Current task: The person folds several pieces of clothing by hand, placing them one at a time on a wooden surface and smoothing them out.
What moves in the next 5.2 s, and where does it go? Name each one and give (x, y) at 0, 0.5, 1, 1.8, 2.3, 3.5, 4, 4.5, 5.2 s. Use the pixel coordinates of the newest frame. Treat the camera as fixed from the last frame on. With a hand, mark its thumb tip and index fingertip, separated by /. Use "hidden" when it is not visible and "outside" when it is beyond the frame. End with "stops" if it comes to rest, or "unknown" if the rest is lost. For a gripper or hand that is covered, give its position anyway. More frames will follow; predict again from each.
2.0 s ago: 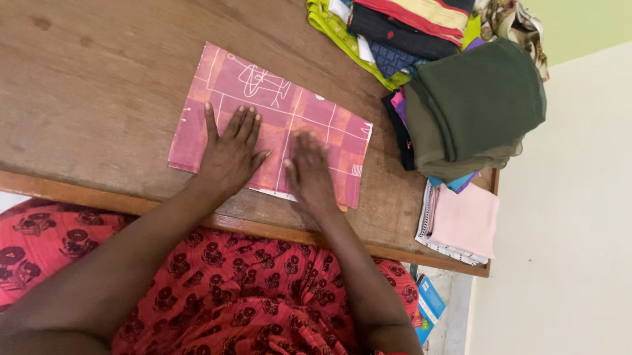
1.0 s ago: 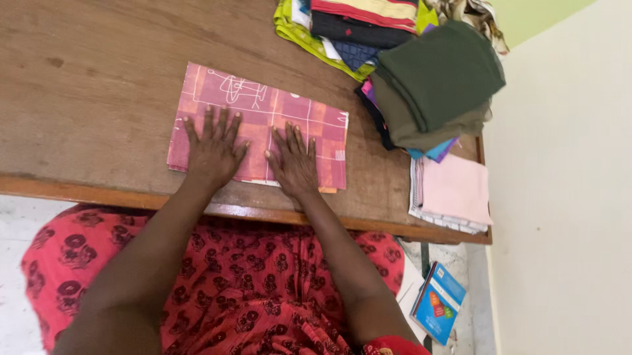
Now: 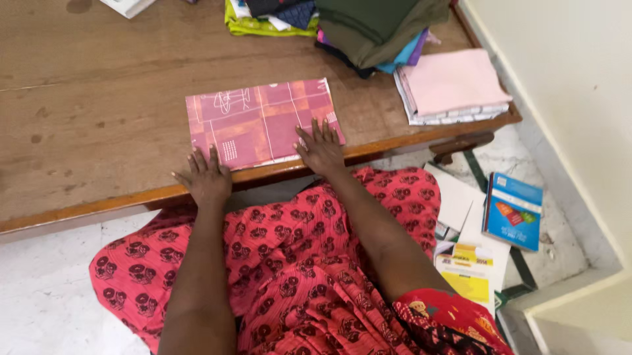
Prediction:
left hand: (222, 165)/(210, 146) (222, 170)/(211, 152) (224, 177)/(214, 167) (253, 121)/(248, 124) (259, 97)/(255, 88) (206, 140)/(174, 128) (203, 155)/(170, 143) (197, 170)/(178, 167) (250, 121)/(242, 101)
right hand: (295, 147)/(299, 127) (307, 153)/(306, 139) (311, 162)/(313, 157) (309, 158)/(311, 152) (263, 105)/(265, 102) (314, 116)/(337, 96) (314, 120)/(337, 98) (307, 118)/(329, 94) (263, 107)/(269, 85)

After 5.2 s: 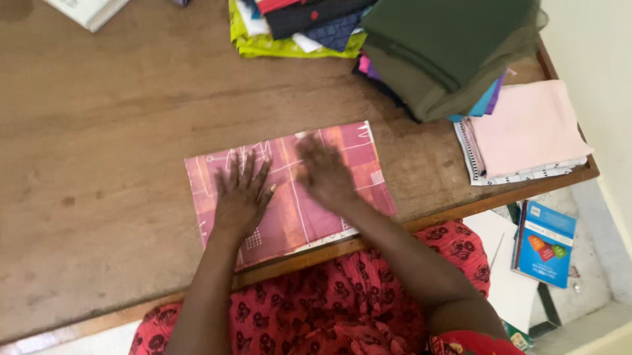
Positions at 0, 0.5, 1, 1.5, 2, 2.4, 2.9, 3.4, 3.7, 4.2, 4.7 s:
pink, white and orange patterned cloth: (289, 193) (289, 193) (289, 193) (289, 193) (289, 156) (282, 125) (294, 179) stops
left hand: (274, 188)/(263, 157) (244, 169)/(214, 140) (269, 176)/(250, 147) (223, 163)/(201, 139) (179, 151)/(183, 144) (204, 180)/(200, 180) (229, 187)/(217, 189) (291, 186)/(280, 153) (248, 171)/(220, 145) (308, 199)/(293, 162) (295, 191)/(282, 158)
right hand: (293, 173)/(299, 138) (325, 145)/(351, 117) (311, 160)/(325, 127) (353, 132)/(355, 107) (367, 113)/(366, 104) (364, 158)/(362, 143) (335, 166)/(342, 161) (302, 176)/(306, 142) (328, 148)/(347, 117) (292, 204)/(299, 162) (293, 198)/(300, 160)

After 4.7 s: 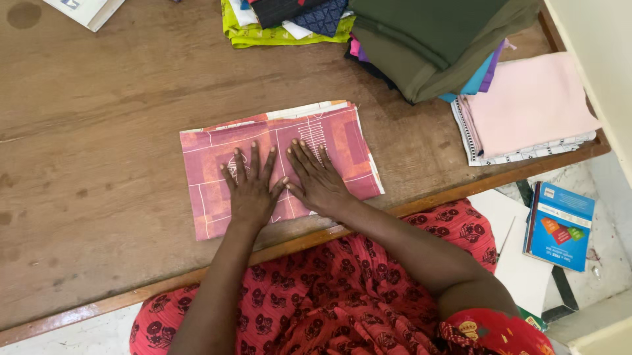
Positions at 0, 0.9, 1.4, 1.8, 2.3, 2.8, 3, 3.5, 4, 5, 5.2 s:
pink, white and orange patterned cloth: (279, 168) (279, 168) (279, 168) (279, 168) (279, 168) (279, 168) (279, 168) (279, 168) (273, 160) (278, 150) (250, 142)
left hand: (288, 179)/(274, 147) (244, 171)/(209, 148) (322, 210)/(305, 166) (306, 203)/(289, 164) (264, 222)/(234, 161) (271, 177)/(247, 137) (296, 187)/(280, 150) (262, 172)/(243, 144) (250, 165)/(225, 141) (256, 162)/(241, 146) (247, 160)/(218, 146)
right hand: (286, 186)/(291, 148) (312, 143)/(340, 112) (294, 200)/(296, 159) (308, 183)/(316, 146) (337, 152)/(344, 120) (293, 175)/(297, 140) (280, 191)/(282, 151) (300, 163)/(303, 129) (307, 203)/(289, 196) (283, 220)/(273, 203) (310, 181)/(286, 169)

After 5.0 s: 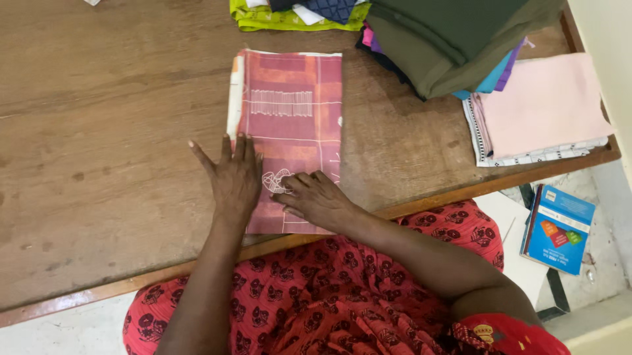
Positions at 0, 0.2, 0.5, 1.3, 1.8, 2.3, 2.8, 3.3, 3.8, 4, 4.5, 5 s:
pink, white and orange patterned cloth: (285, 141) (256, 131) (236, 136) (283, 142) (286, 145) (286, 145) (286, 145) (286, 145) (286, 145) (283, 150) (270, 140) (270, 140)
left hand: (260, 153)/(246, 135) (252, 150)/(222, 134) (224, 150)/(200, 139) (306, 183)/(315, 172) (299, 174)/(285, 141) (244, 163)/(213, 137) (314, 190)/(295, 152) (279, 175)/(253, 136) (250, 172)/(217, 138) (250, 165)/(211, 129) (303, 166)/(287, 132) (271, 155)/(238, 125)
right hand: (287, 214)/(276, 196) (315, 175)/(291, 162) (286, 217)/(269, 192) (361, 127)/(354, 109) (297, 171)/(303, 135) (340, 135)/(364, 107) (297, 188)/(301, 151) (316, 150)/(322, 120) (339, 137)/(351, 109) (338, 144)/(353, 120) (298, 177)/(296, 140) (321, 129)/(326, 96)

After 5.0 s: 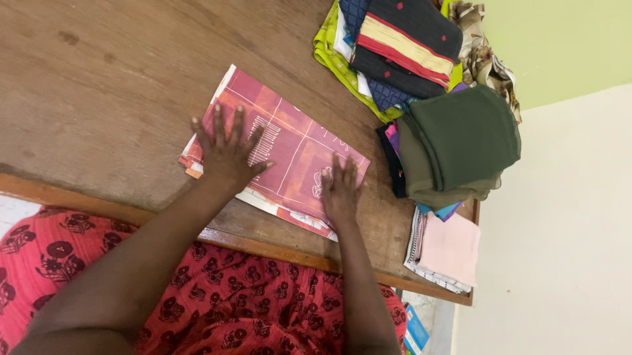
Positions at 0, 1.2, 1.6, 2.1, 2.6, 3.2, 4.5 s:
pink, white and orange patterned cloth: (276, 153) (276, 153) (276, 153) (276, 149) (279, 149) (291, 153) (283, 148)
left hand: (273, 164)/(263, 123) (268, 160)/(260, 120) (273, 191)/(269, 172) (257, 177)/(261, 168) (239, 109)/(234, 104) (265, 96)/(267, 89) (190, 165)/(199, 143)
right hand: (322, 172)/(336, 153) (287, 191)/(295, 165) (301, 196)/(300, 181) (303, 191)/(303, 189) (326, 191)/(324, 172) (371, 182)/(370, 174) (317, 218)/(323, 205)

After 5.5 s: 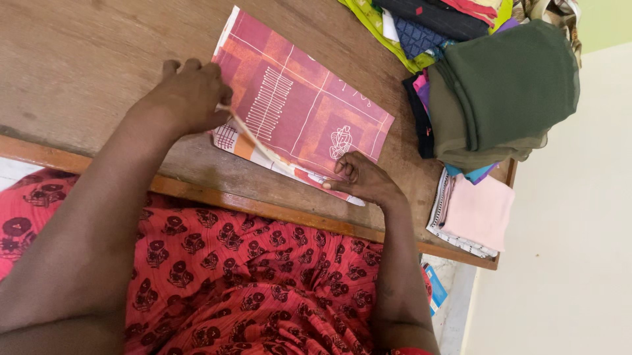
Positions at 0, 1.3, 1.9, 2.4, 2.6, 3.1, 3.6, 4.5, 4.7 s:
pink, white and orange patterned cloth: (296, 112) (318, 103) (297, 118) (330, 78) (329, 79) (324, 84) (302, 110) (289, 114) (289, 114)
left hand: (225, 122)/(221, 105) (259, 25)/(267, 1) (256, 116)/(254, 110) (287, 55)/outside (248, 87)/(226, 29) (231, 116)/(223, 75) (200, 150)/(208, 115) (273, 106)/(260, 64) (260, 86)/(232, 40)
right hand: (325, 189)/(339, 172) (451, 123)/(458, 123) (364, 175)/(372, 166) (406, 119)/(435, 101) (367, 140)/(387, 119) (340, 183)/(373, 141) (352, 217)/(339, 200) (339, 136)/(364, 119) (356, 136)/(383, 127)

